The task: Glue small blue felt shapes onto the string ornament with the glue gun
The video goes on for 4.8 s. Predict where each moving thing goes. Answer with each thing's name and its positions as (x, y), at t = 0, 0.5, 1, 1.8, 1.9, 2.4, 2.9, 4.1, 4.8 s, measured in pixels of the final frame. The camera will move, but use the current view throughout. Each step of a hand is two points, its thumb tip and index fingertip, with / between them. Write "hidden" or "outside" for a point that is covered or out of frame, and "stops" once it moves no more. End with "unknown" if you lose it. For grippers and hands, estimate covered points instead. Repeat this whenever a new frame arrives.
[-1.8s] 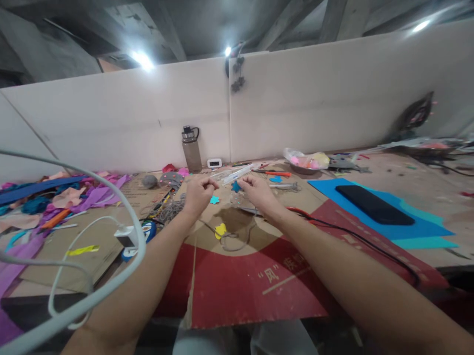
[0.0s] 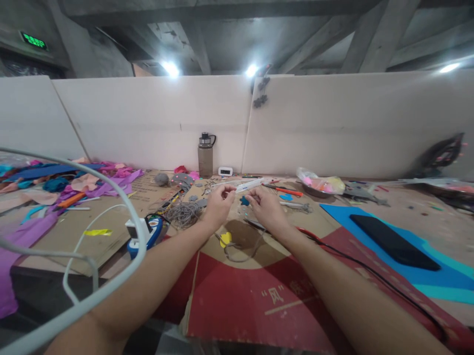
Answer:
string ornament with blue felt shapes: (244, 200) (244, 202) (244, 201) (243, 199) (244, 198) (242, 200) (218, 183) (227, 192) (224, 191)
blue hot glue gun: hidden hidden hidden hidden hidden hidden hidden (277, 185) (260, 178)
left hand: (235, 192)/(236, 190) (239, 193)/(241, 196) (241, 198)/(244, 198) (245, 193)/(243, 197) (246, 193)/(244, 197) (245, 193)/(242, 195) (216, 180)/(216, 182) (229, 187)/(226, 191) (226, 187)/(224, 190)
right hand: (247, 195)/(247, 200) (246, 197)/(245, 201) (246, 196)/(247, 201) (246, 195)/(246, 200) (247, 195)/(248, 200) (246, 196)/(247, 197) (242, 199)/(242, 205) (272, 198)/(272, 198) (255, 192)/(255, 187)

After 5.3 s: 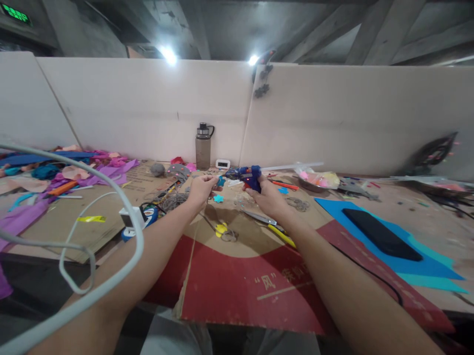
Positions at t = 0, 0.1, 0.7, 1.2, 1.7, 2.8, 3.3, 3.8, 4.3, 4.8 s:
string ornament with blue felt shapes: (221, 181) (221, 182) (222, 181) (222, 181) (222, 181) (222, 180) (222, 180) (221, 179) (221, 179) (232, 183)
blue hot glue gun: (250, 176) (249, 176) (247, 176) (247, 176) (249, 176) (250, 175) (249, 177) (256, 172) (255, 172) (260, 192)
right hand: (247, 188)/(245, 182) (247, 188)/(245, 182) (247, 189)/(245, 180) (247, 188)/(245, 179) (247, 188)/(246, 178) (247, 187)/(245, 176) (249, 188)/(247, 183) (251, 184)/(254, 181) (250, 184)/(253, 183) (259, 194)/(262, 196)

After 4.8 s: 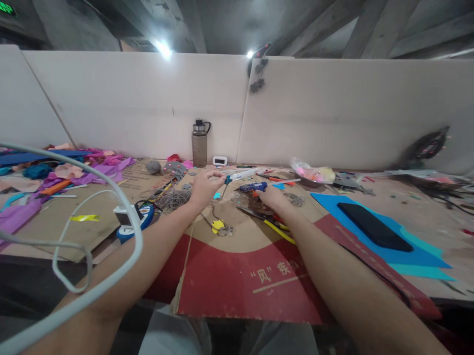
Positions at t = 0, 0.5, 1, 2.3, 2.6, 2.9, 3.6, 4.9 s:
string ornament with blue felt shapes: (227, 179) (232, 179) (234, 180) (234, 181) (236, 183) stops
left hand: (223, 177)/(225, 178) (227, 177)/(229, 177) (236, 177)/(231, 180) (236, 179)/(231, 180) (237, 180)/(233, 183) (237, 181)/(233, 184) (238, 181)/(236, 182) (239, 184)/(238, 185)
right hand: (255, 190)/(257, 192) (232, 187)/(239, 180) (241, 178)/(241, 181) (239, 181)/(239, 183) (241, 179)/(242, 183) (241, 178)/(241, 181) (241, 178)/(238, 180) (238, 180)/(239, 183)

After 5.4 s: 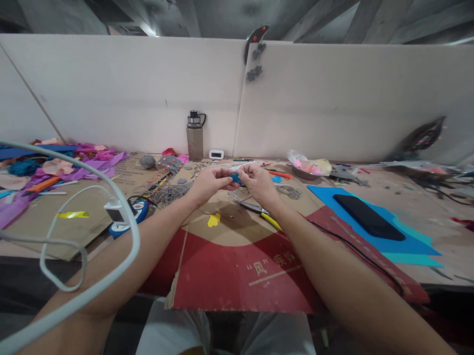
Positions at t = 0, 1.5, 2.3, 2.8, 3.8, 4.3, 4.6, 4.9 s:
string ornament with blue felt shapes: (235, 177) (229, 178) (183, 153) (209, 159) (212, 162) stops
blue hot glue gun: hidden hidden hidden (254, 187) (248, 153) (244, 156) stops
left hand: (236, 178)/(237, 175) (230, 172)/(229, 175) (179, 150)/(177, 153) (207, 154)/(205, 156) (211, 157)/(210, 159) stops
right hand: (238, 170)/(239, 175) (235, 175)/(235, 178) (223, 197)/(218, 206) (260, 182)/(264, 187) (245, 170)/(245, 163) (244, 171)/(242, 150) stops

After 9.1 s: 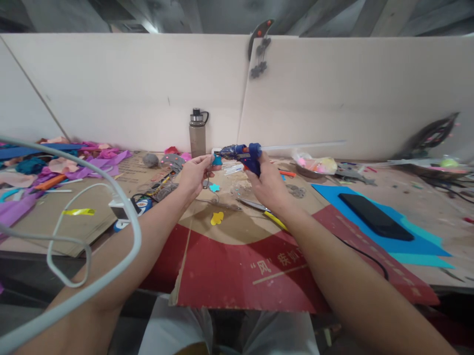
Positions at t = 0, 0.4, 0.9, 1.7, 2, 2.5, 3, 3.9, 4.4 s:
string ornament with blue felt shapes: (218, 161) (216, 160) (216, 160) (217, 160) (214, 159) (224, 165) (229, 169) (235, 169) (234, 171)
blue hot glue gun: (247, 155) (246, 155) (246, 156) (247, 155) (249, 153) (255, 177) hidden hidden hidden
left hand: (215, 156)/(214, 158) (214, 155)/(213, 157) (214, 154)/(212, 157) (215, 155)/(213, 158) (212, 155)/(211, 157) (221, 162)/(221, 164) (228, 166)/(231, 165) (235, 167)/(235, 166) (234, 167)/(235, 167)
right hand: (249, 169)/(245, 152) (248, 170)/(244, 153) (248, 170)/(245, 153) (248, 171)/(246, 152) (249, 170)/(248, 158) (259, 186)/(259, 184) (232, 170)/(243, 165) (240, 168)/(240, 172) (240, 167)/(241, 175)

